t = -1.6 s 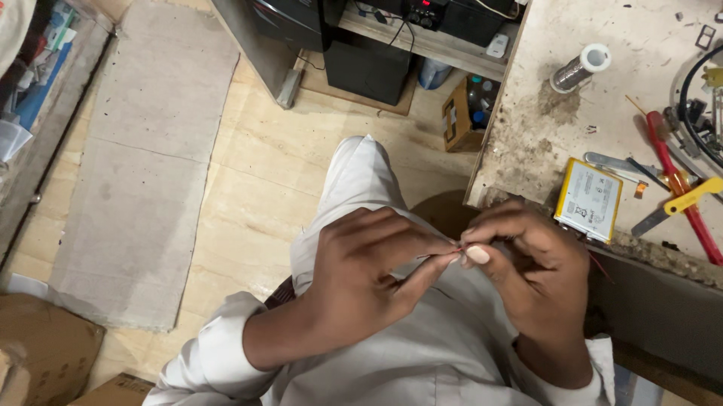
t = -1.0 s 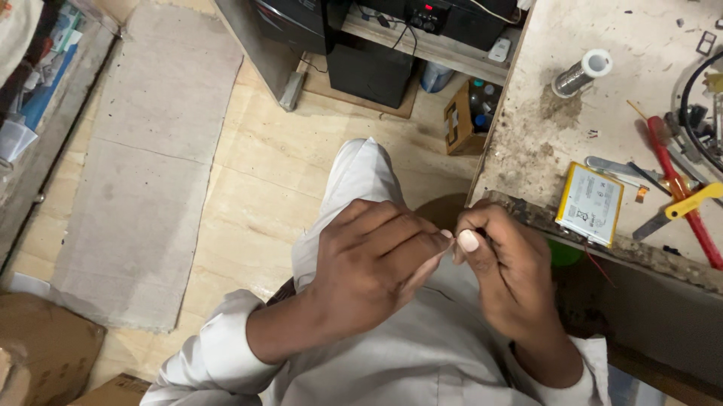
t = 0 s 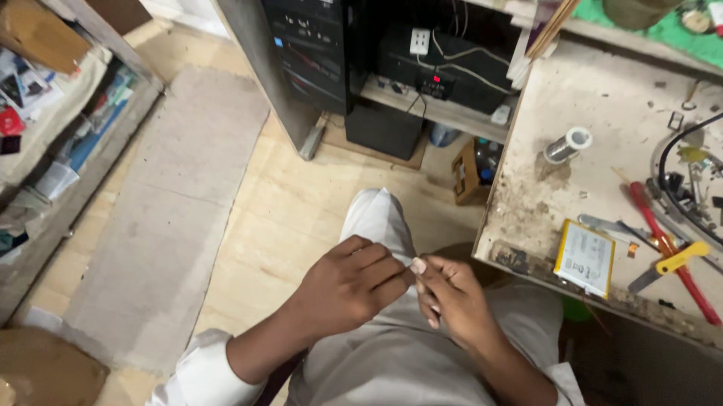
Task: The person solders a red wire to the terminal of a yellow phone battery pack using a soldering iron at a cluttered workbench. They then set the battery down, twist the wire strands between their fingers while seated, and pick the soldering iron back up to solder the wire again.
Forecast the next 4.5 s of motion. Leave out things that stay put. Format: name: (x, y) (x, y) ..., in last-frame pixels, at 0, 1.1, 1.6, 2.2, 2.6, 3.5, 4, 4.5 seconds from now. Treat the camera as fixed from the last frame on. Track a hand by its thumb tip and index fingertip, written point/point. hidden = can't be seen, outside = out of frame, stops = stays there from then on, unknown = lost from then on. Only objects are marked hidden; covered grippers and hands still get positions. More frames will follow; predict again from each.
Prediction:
thin red wire: (410, 268) (418, 286) (412, 295) (409, 292) (412, 304) (415, 296) (415, 300) (449, 310)
left hand: (394, 288)/(405, 274) (410, 292)/(408, 289) (394, 312)/(407, 301) (394, 313)/(399, 306) (407, 309)/(406, 303) (404, 305)/(409, 296) (398, 315)/(408, 304) (440, 314)/(440, 306)
right hand: (419, 263)/(421, 288) (425, 290)/(429, 286) (421, 296)/(424, 306) (417, 292)/(423, 314) (420, 319)/(426, 300) (418, 296)/(417, 303) (421, 299)/(419, 312) (456, 309)/(456, 305)

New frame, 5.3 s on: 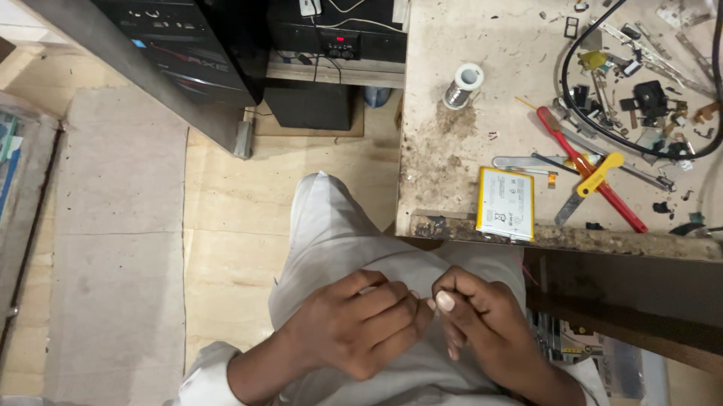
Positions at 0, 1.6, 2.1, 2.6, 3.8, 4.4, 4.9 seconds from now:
thin red wire: (430, 301) (317, 268) (352, 243) (401, 186) (472, 130) (471, 120) (464, 127)
blue and yellow soldering iron: hidden hidden hidden hidden (596, 209) (585, 195) (588, 198)
left hand: (417, 314)/(419, 306) (339, 253)/(332, 249) (370, 233)/(363, 226) (397, 193)/(395, 183) (462, 139)/(462, 132) (458, 134)/(460, 125) (457, 135)/(454, 128)

